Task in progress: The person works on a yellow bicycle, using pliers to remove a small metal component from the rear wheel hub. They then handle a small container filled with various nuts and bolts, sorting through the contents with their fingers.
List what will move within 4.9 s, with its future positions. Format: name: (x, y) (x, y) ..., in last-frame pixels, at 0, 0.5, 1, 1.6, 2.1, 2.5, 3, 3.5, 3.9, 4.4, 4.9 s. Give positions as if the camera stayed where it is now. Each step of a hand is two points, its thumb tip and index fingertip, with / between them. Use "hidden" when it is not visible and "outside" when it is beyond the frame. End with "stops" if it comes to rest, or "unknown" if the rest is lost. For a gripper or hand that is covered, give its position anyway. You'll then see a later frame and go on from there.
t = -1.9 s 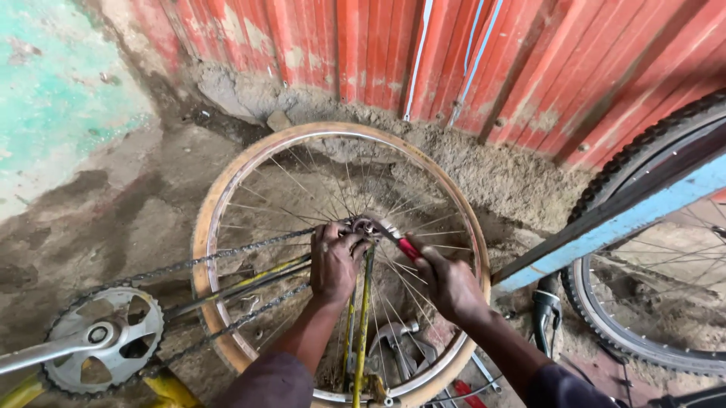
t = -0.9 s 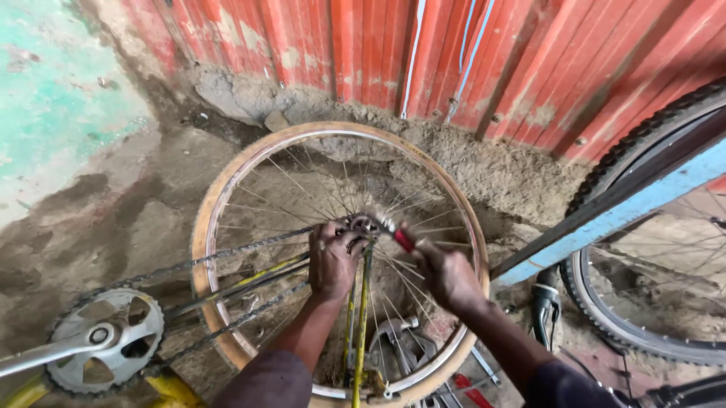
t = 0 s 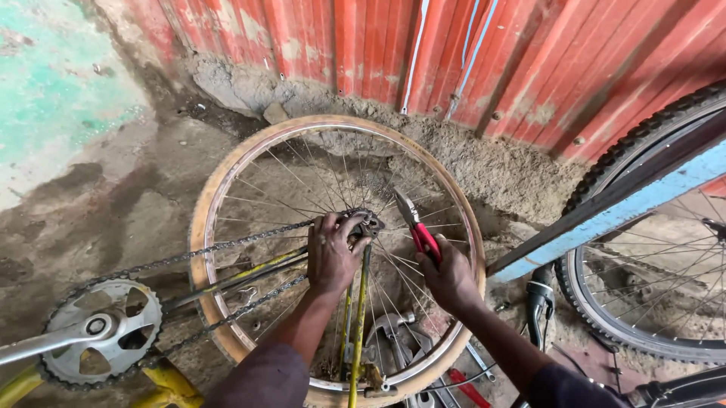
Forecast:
red-handled pliers: (416, 227) (468, 299) outside hidden hidden hidden (543, 403) hidden hidden hidden hidden
right hand: (413, 259)/(419, 249) (447, 334)/(448, 317) unknown

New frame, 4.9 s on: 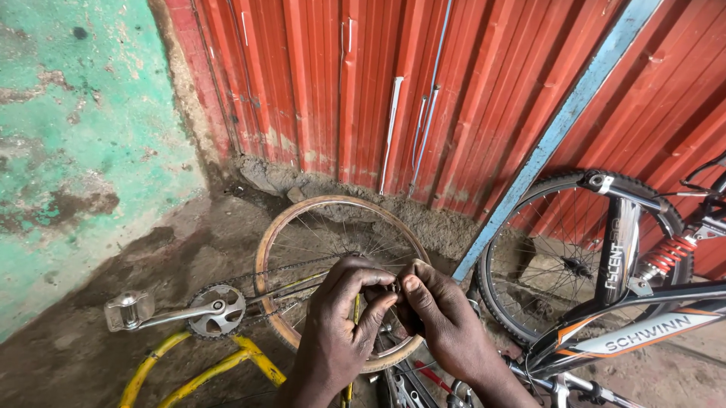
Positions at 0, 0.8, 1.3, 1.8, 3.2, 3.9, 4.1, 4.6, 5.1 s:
small metal bracket with bolt and nut: (396, 287) (396, 290) (395, 287) (399, 288) (445, 292) (447, 288) (444, 291) (429, 298) (427, 300)
left hand: (391, 300)/(388, 283) (391, 301)/(391, 286) (389, 298)/(386, 284) (388, 302)/(398, 284) (440, 305)/(441, 302) (443, 302)/(445, 284) (441, 306)/(439, 286) (428, 310)/(423, 297) (422, 305)/(418, 297)
right hand: (408, 280)/(400, 301) (405, 280)/(412, 323) (406, 277)/(410, 321) (400, 284)/(398, 318) (461, 292)/(448, 329) (453, 289)/(443, 318) (454, 291)/(438, 315) (441, 299)/(431, 310) (438, 296)/(432, 320)

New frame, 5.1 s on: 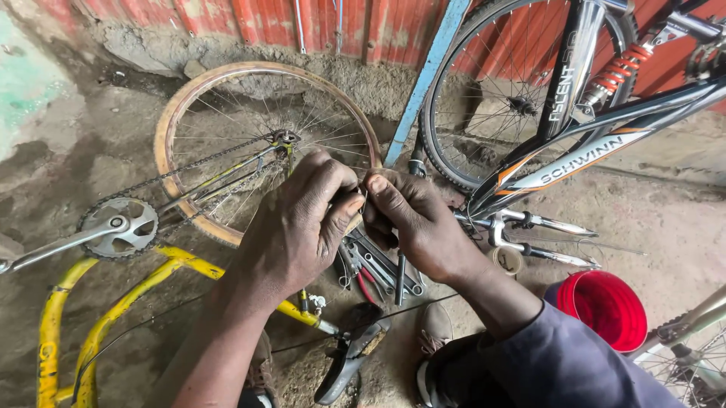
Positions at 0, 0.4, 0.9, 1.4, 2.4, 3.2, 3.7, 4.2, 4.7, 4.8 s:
red-handled pliers: (365, 282) (365, 282) (365, 282) (365, 282) (394, 218) (277, 304) (287, 273) (274, 277) (239, 229) (253, 228)
small metal bracket with bolt and nut: (362, 190) (372, 187) (366, 181) (303, 188) (265, 175) (295, 205) (295, 192) (295, 191) (262, 151) (259, 153)
left hand: (357, 198)/(349, 189) (370, 191)/(364, 188) (362, 186)/(359, 195) (301, 174)/(301, 185) (264, 189)/(266, 166) (282, 206)/(289, 192) (289, 204)/(293, 196) (289, 201)/(292, 193) (305, 211)/(333, 223) (288, 206)/(317, 191)
right hand: (375, 182)/(373, 213) (379, 173)/(362, 204) (377, 174)/(362, 208) (377, 249)/(386, 250) (420, 233)/(410, 226) (361, 275)/(341, 294) (359, 259)/(337, 278) (356, 256)/(349, 273) (318, 236)/(337, 205) (317, 229)/(314, 211)

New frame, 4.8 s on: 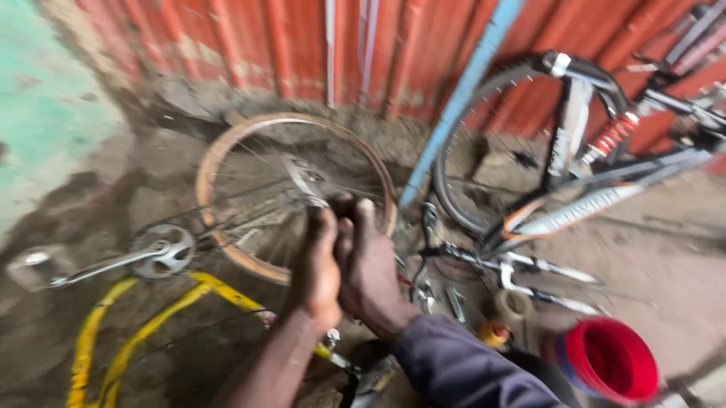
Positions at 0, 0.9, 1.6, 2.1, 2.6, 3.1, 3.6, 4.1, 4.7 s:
red-handled pliers: (316, 201) (291, 189) (320, 219) (321, 213) (323, 206) (284, 208) (309, 227) (428, 259) (370, 202)
small metal bracket with bolt and nut: (303, 169) (284, 154) (311, 197) (313, 198) (316, 198) (308, 160) (336, 172) (452, 240) (383, 181)
small silver combination wrench: hidden hidden hidden hidden (417, 217) (374, 196) (375, 201) (479, 190) (425, 189)
left hand: (320, 213)/(343, 205) (292, 189)/(319, 206) (326, 247)/(331, 262) unknown
right hand: (344, 230)/(342, 219) (454, 283)/(461, 291) (403, 258)/(403, 259) (400, 252)/(401, 257) (408, 228)/(404, 230) (398, 202)/(397, 229) (398, 210)/(390, 237) (457, 154)/(472, 161) (427, 184)/(419, 195)

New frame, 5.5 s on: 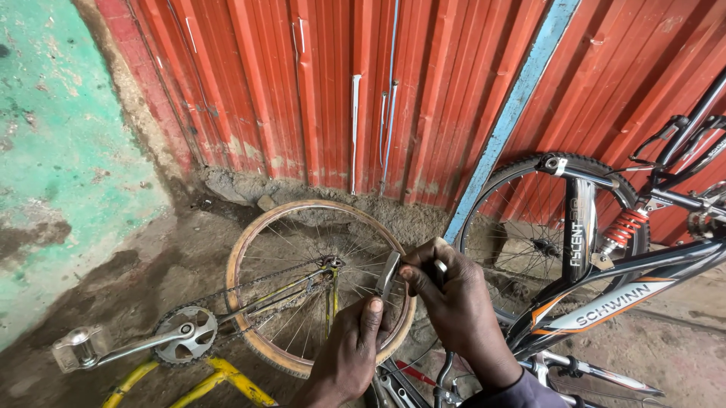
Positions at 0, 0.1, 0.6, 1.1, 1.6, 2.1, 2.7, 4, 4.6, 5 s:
red-handled pliers: (382, 297) (380, 298) (354, 293) (361, 294) (363, 299) (377, 313) (376, 325) (368, 308) (358, 305) (356, 298)
small metal bracket with bolt and nut: (399, 262) (396, 261) (356, 249) (365, 251) (365, 251) (392, 271) hidden (383, 269) (369, 264) (370, 270)
small silver combination wrench: (431, 265) (434, 268) (421, 265) (417, 260) (410, 257) (428, 261) (381, 296) (414, 261) (392, 274) (376, 298)
left hand: (370, 302)/(379, 337) (365, 301)/(385, 340) (334, 285)/(372, 323) (336, 286)/(379, 326) (338, 291)/(384, 325) (360, 301)/(382, 351) (377, 325)/(383, 344) (353, 305)/(372, 350) (342, 299)/(365, 342) (347, 304)/(378, 333)
right hand: (403, 274)/(410, 276) (403, 274)/(404, 261) (422, 279)/(415, 284) (439, 245)/(430, 241) (440, 256)/(427, 252) (452, 251)/(439, 250) (382, 296)/(378, 303) (382, 279)/(394, 281) (392, 277)/(377, 297) (386, 271)/(372, 304)

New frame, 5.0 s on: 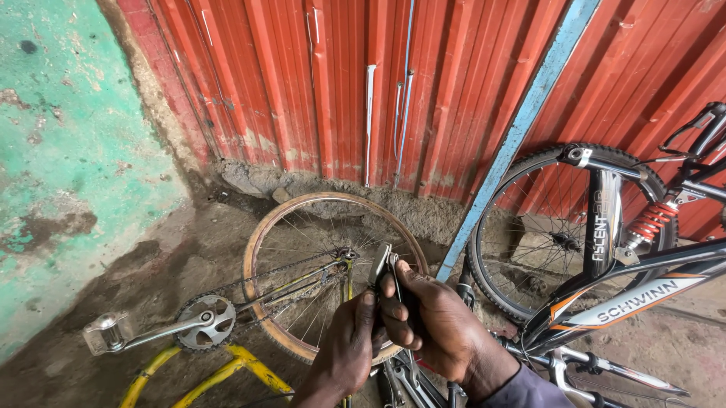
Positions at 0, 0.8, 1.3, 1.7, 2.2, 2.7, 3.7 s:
red-handled pliers: (375, 286) (391, 321) (393, 319) (386, 311) (387, 302) (386, 300) (346, 269)
small metal bracket with bolt and nut: (390, 258) (415, 292) (415, 289) (404, 274) (400, 258) (399, 255) (387, 268)
small silver combination wrench: (397, 286) (439, 282) (436, 282) (442, 280) (442, 275) (441, 272) (438, 302)
left hand: (367, 291)/(396, 321) (380, 314)/(383, 355) (379, 313)/(389, 360) (371, 304)/(392, 349) (381, 307)/(389, 335) (383, 301)/(408, 330) (378, 276)/(378, 280)
right hand: (407, 260)/(392, 292) (423, 300)/(428, 284) (418, 306)/(424, 289) (403, 299)/(413, 278) (399, 278)/(404, 265) (396, 275)/(403, 252) (388, 284)/(398, 274)

